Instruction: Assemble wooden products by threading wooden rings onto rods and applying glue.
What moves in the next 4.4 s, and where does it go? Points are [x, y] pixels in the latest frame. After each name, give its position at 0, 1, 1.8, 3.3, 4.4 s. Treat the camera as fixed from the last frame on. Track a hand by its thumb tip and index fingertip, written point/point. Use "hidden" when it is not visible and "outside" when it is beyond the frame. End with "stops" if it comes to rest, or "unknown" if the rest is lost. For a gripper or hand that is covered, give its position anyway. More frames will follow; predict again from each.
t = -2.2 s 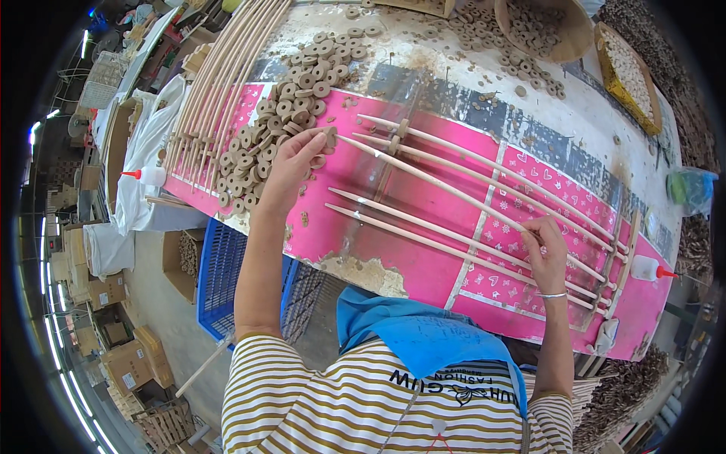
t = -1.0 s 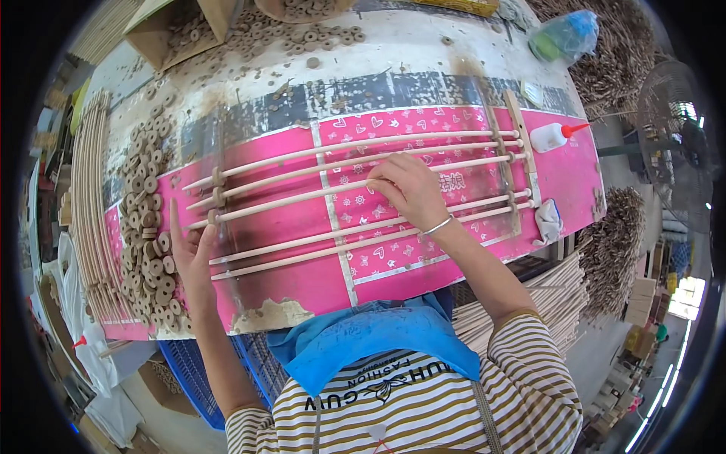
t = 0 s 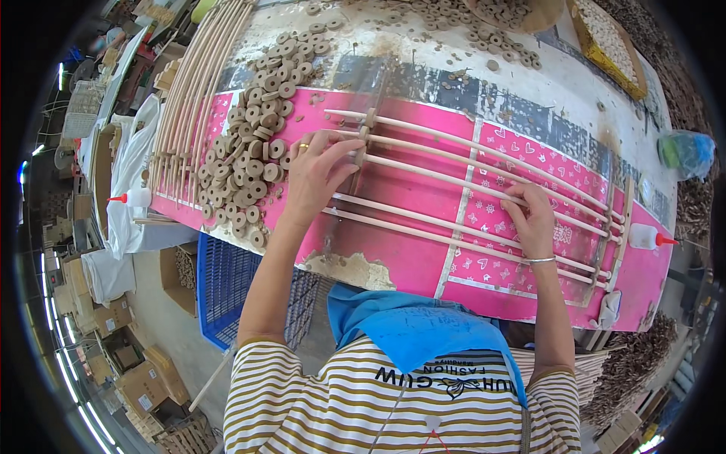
pointed wooden rod: [467, 230] [467, 230] [455, 212] [463, 217] [465, 206]
brown wooden ring: hidden hidden [285, 177] [327, 187] [351, 186]
left hand: [353, 168]/[359, 143] [298, 106]/[294, 93] [282, 176]/[293, 170] [325, 187]/[291, 147] [347, 195]/[348, 172]
right hand: [505, 200]/[511, 194] [510, 206]/[518, 199] [491, 235]/[494, 229] [481, 227]/[487, 224] [488, 218]/[493, 212]

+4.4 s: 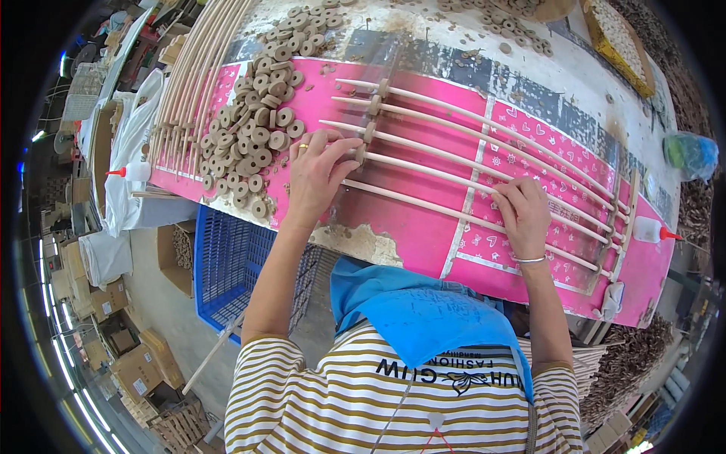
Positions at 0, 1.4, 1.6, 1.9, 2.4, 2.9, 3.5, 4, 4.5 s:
pointed wooden rod: [467, 218] [457, 203] [455, 204] [451, 205] [461, 204] [467, 203] [468, 203] [481, 208] [476, 199]
brown wooden ring: hidden [293, 157] [298, 156] [318, 166] [339, 171] [345, 172] [346, 171] [340, 165] [350, 166]
left hand: [355, 166]/[357, 142] [288, 163]/[294, 151] [290, 160]/[299, 149] [311, 167]/[297, 140] [336, 174]/[298, 133] [339, 178]/[316, 139] [342, 182]/[344, 160] [335, 178]/[337, 153] [439, 206]/[459, 185]
right hand: [497, 197]/[503, 190] [489, 224]/[494, 218] [489, 226]/[493, 220] [488, 225]/[492, 219] [489, 218]/[495, 209] [489, 212]/[495, 209] [484, 210]/[490, 207] [481, 212]/[488, 201] [513, 251]/[515, 245]

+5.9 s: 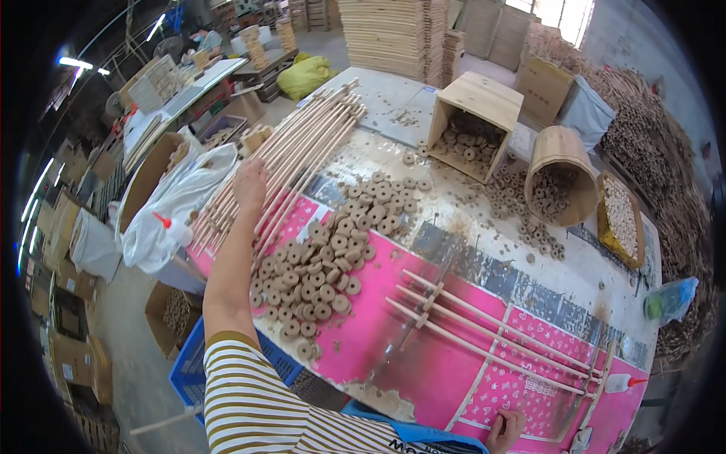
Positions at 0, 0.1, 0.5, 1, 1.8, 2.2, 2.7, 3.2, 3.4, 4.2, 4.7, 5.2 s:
pointed wooden rod: [488, 355] [488, 355] [488, 355] [488, 355] [486, 351] [439, 314] [253, 156] [262, 156] [262, 156] hidden hidden hidden
pointed wooden rod: [499, 338] [499, 338] [499, 338] [499, 338] [497, 339] [449, 299] [250, 149] [258, 152] [258, 152] hidden hidden hidden
brown wooden ring: [422, 320] [422, 320] [422, 320] [422, 320] [419, 316] [359, 299] hidden hidden hidden hidden hidden hidden
left hand: [266, 170]/[263, 165] [269, 166]/[266, 162] [278, 163]/[275, 158] [292, 165]/[291, 145] [467, 350]/[478, 342] [442, 319]/[448, 315] [250, 164]/[249, 157] [259, 167]/[257, 163] [262, 173]/[260, 169] [292, 172]/[291, 173] [274, 161]/[275, 161] [282, 155]/[282, 149]

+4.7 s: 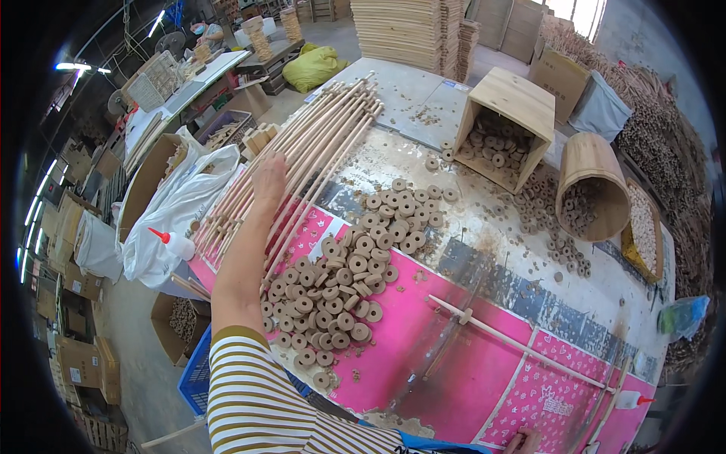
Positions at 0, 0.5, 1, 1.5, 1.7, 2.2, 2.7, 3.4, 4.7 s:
pointed wooden rod: [525, 348] [525, 348] [526, 350] [467, 243] [264, 171] [261, 154] hidden hidden hidden
small white cloth: outside outside outside outside outside outside outside [585, 448] [536, 410]
left hand: [281, 165]/[282, 164] [289, 158]/[289, 151] [490, 343]/[501, 334] [406, 254]/[428, 241] [270, 185]/[284, 164] [247, 167]/[252, 159] [248, 166]/[247, 156] [439, 408]/[458, 405] [405, 402]/[422, 393]
right hand: [521, 434]/[523, 429] [520, 434]/[520, 433] [518, 433]/[519, 431] [521, 425]/[525, 421] [522, 426]/[525, 421] [521, 432]/[523, 427] [516, 435]/[517, 433] [583, 449]/[589, 447] [539, 406]/[542, 399]

